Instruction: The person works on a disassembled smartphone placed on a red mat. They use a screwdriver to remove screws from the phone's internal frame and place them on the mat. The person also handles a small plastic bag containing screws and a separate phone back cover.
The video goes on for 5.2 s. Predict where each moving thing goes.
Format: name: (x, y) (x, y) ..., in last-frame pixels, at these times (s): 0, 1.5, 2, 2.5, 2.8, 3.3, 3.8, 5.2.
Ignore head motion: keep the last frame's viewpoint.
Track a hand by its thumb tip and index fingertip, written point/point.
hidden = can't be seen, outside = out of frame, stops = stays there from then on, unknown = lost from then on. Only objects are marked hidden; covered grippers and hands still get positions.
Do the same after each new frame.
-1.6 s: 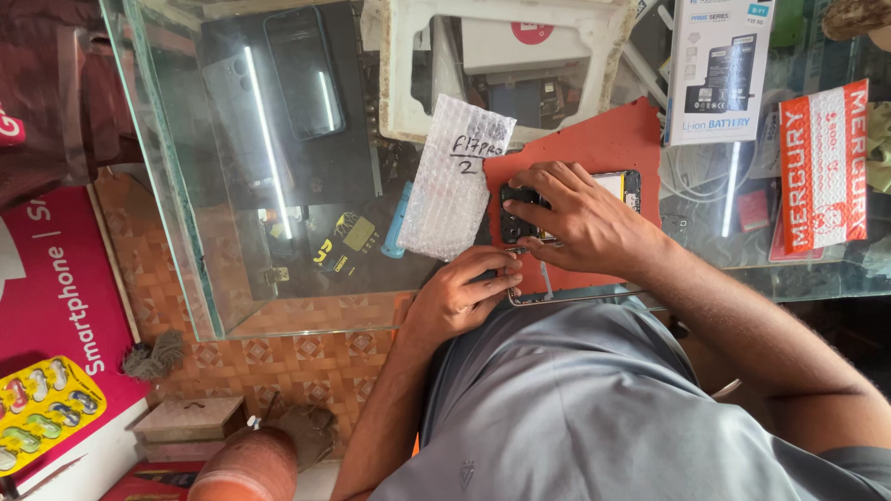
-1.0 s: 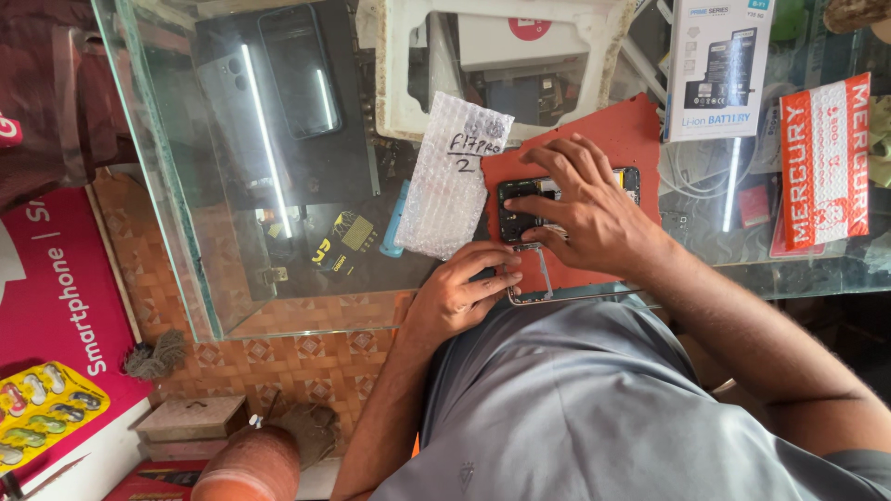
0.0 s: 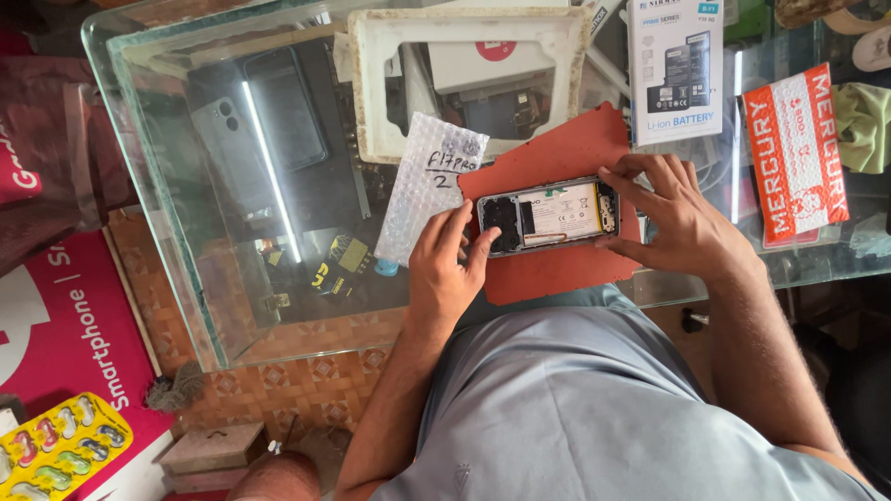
opened smartphone with exposed battery: (548, 216) (548, 213) (545, 213) (546, 215) (554, 213) (546, 218) (539, 225) (576, 254)
thin phone rim frame: (548, 216) (548, 213) (545, 213) (546, 215) (554, 213) (546, 220) (539, 225) (576, 254)
left hand: (495, 231)/(470, 201) (504, 263)/(489, 206) (509, 264)/(488, 210) (501, 270)/(487, 208) (508, 251)/(499, 205) (509, 235)/(516, 207) (508, 237)/(520, 213) (547, 263)/(553, 235)
right hand: (608, 249)/(604, 170) (595, 247)/(612, 164) (565, 254)/(607, 165) (570, 246)/(609, 162) (576, 263)/(585, 184) (573, 228)/(561, 207) (570, 223)/(562, 219) (597, 256)/(600, 239)

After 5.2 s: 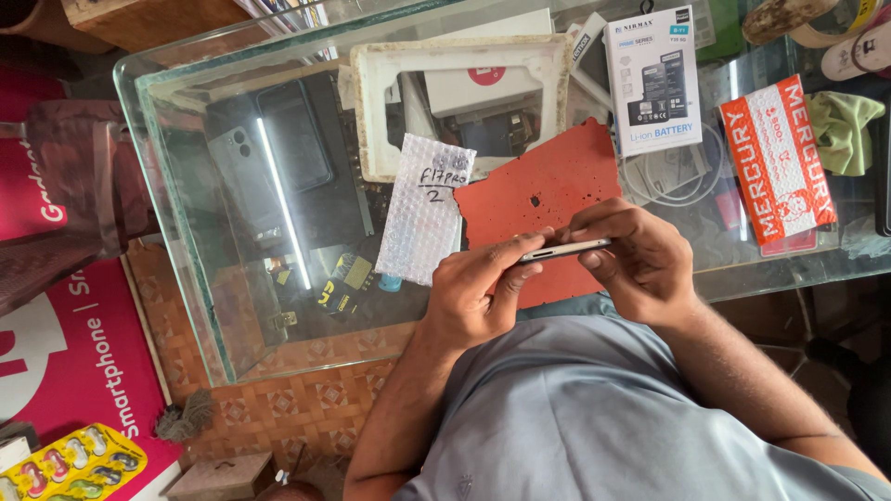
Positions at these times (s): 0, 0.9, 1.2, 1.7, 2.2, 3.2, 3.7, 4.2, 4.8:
opened smartphone with exposed battery: (561, 250) (561, 257) (538, 261) (532, 277) (534, 282) (564, 289) (553, 277) (562, 276) (547, 217)
thin phone rim frame: (561, 250) (561, 257) (538, 261) (532, 280) (534, 284) (565, 291) (553, 279) (562, 277) (548, 217)
left hand: (535, 260)/(537, 233) (520, 286)/(524, 254) (532, 301)/(512, 238) (507, 291)/(522, 263) (531, 303)/(520, 267) (535, 294)/(540, 280) (557, 330)/(518, 257) (514, 301)/(515, 278) (542, 267)/(530, 229)
right hand: (582, 251)/(584, 235) (588, 263)/(591, 226) (578, 256)/(588, 243) (555, 268)/(568, 260) (565, 275)/(572, 262) (585, 285)/(588, 270) (597, 274)/(608, 259) (599, 274)/(601, 245) (609, 235)/(608, 238)

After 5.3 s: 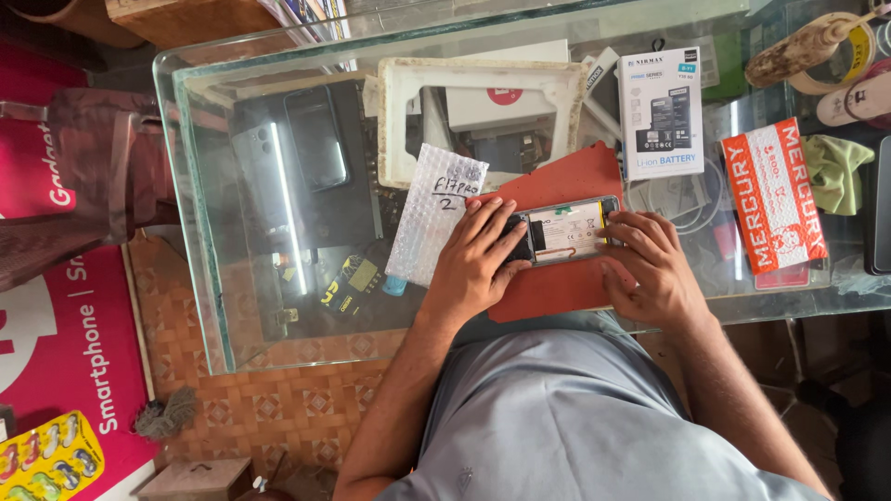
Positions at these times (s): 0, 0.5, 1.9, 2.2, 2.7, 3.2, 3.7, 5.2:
bubble wrap pouch: (436, 217) (435, 219) (461, 279) (458, 283) (437, 279) (377, 277) (371, 275) (379, 318)
left hand: (529, 264)/(522, 224) (512, 246)/(509, 212) (494, 335)/(457, 225) (477, 301)/(474, 238) (422, 284)/(440, 257) (389, 288)/(393, 219) (385, 270)/(386, 216) (350, 293)/(351, 273)
right hand: (610, 268)/(599, 247) (551, 270)/(552, 225) (505, 282)/(510, 283) (509, 279)/(495, 277) (497, 281)/(492, 253) (495, 269)/(496, 254) (505, 259)/(495, 248) (505, 255)/(490, 252)

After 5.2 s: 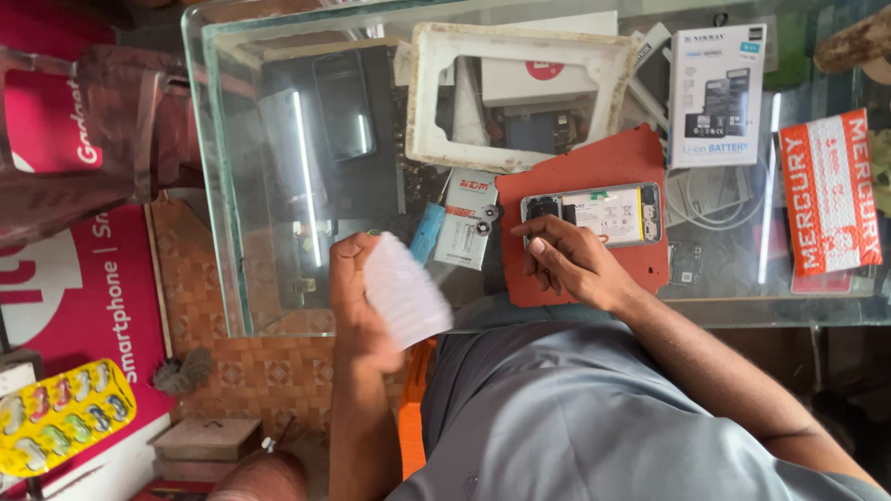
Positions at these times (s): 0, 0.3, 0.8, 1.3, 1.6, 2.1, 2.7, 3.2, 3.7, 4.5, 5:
bubble wrap pouch: (404, 292) (390, 411) (426, 257) stops
gray phone back cover: (290, 147) (290, 147) (290, 147) (291, 182) (329, 271) (321, 412) (379, 218) (376, 179) stops
left hand: (374, 265)/(374, 246) (375, 402)/(387, 389) (350, 265)/(331, 255) (300, 235)/(307, 233) (323, 314)/(319, 303) (319, 468)/(313, 460) (348, 293)/(342, 275) (413, 240)/(406, 232) (500, 246)/(506, 238) (558, 249)/(552, 243) (504, 245)/(503, 242)
right hand: (534, 238)/(517, 235) (539, 238)/(519, 237) (539, 237)/(520, 238) (539, 235)/(523, 235) (540, 230)/(520, 233) (549, 223)/(521, 231) (564, 269)/(566, 206) (587, 269)/(584, 220) (639, 246)/(656, 193) outside outside

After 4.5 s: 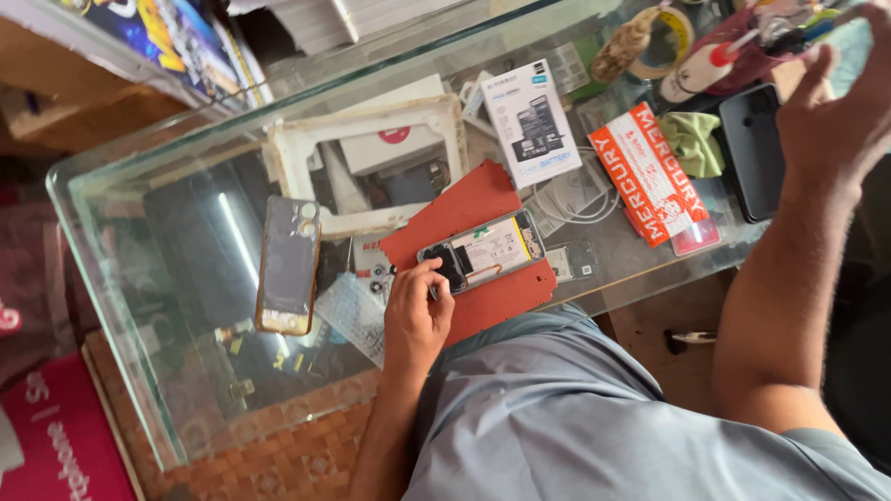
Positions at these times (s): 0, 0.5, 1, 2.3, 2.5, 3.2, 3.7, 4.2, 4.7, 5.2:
small camera lens cover: (377, 278) (377, 278) (377, 278) (377, 278) (377, 278) (377, 278) (377, 278) (331, 276) hidden hidden
orange screwdriver: hidden hidden hidden (456, 318) (443, 295) (442, 291) (438, 292) (432, 292) (437, 291) (440, 290)
left hand: (444, 282)/(437, 279) (402, 292)/(400, 289) (422, 303)/(409, 299) (439, 310)/(411, 306) (435, 298)/(410, 283) (405, 301)/(397, 289) (348, 294)/(333, 282) (333, 288)/(324, 280) (349, 277)/(340, 263) (347, 275)/(340, 277)
right hand: (826, 80)/(853, 37) (767, 48)/(765, 36) (700, 129)/(723, 116) (460, 315)/(452, 312) (454, 293)/(444, 293) (437, 301)/(448, 289) (430, 295)/(436, 288) (443, 298)/(441, 289) (429, 301)/(438, 291) (442, 293)/(438, 283)

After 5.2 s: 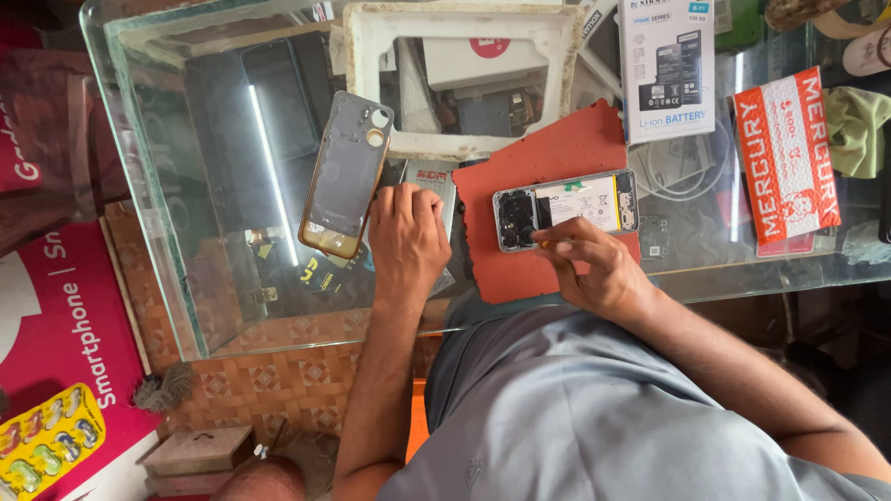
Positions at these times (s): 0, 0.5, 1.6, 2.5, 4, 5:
orange screwdriver: (554, 245) (605, 208) (702, 263) (689, 198) (675, 161) hidden
left hand: (440, 204)/(434, 204) (429, 211)/(428, 204) (590, 263)/(571, 245) (631, 202)/(620, 177) (609, 235)/(618, 200) (634, 237)/(640, 200)
right hand: (548, 248)/(563, 237) (598, 222)/(643, 203) (675, 256)/(762, 269) (678, 203)/(726, 199) (651, 173)/(711, 156) (637, 185)/(666, 155)

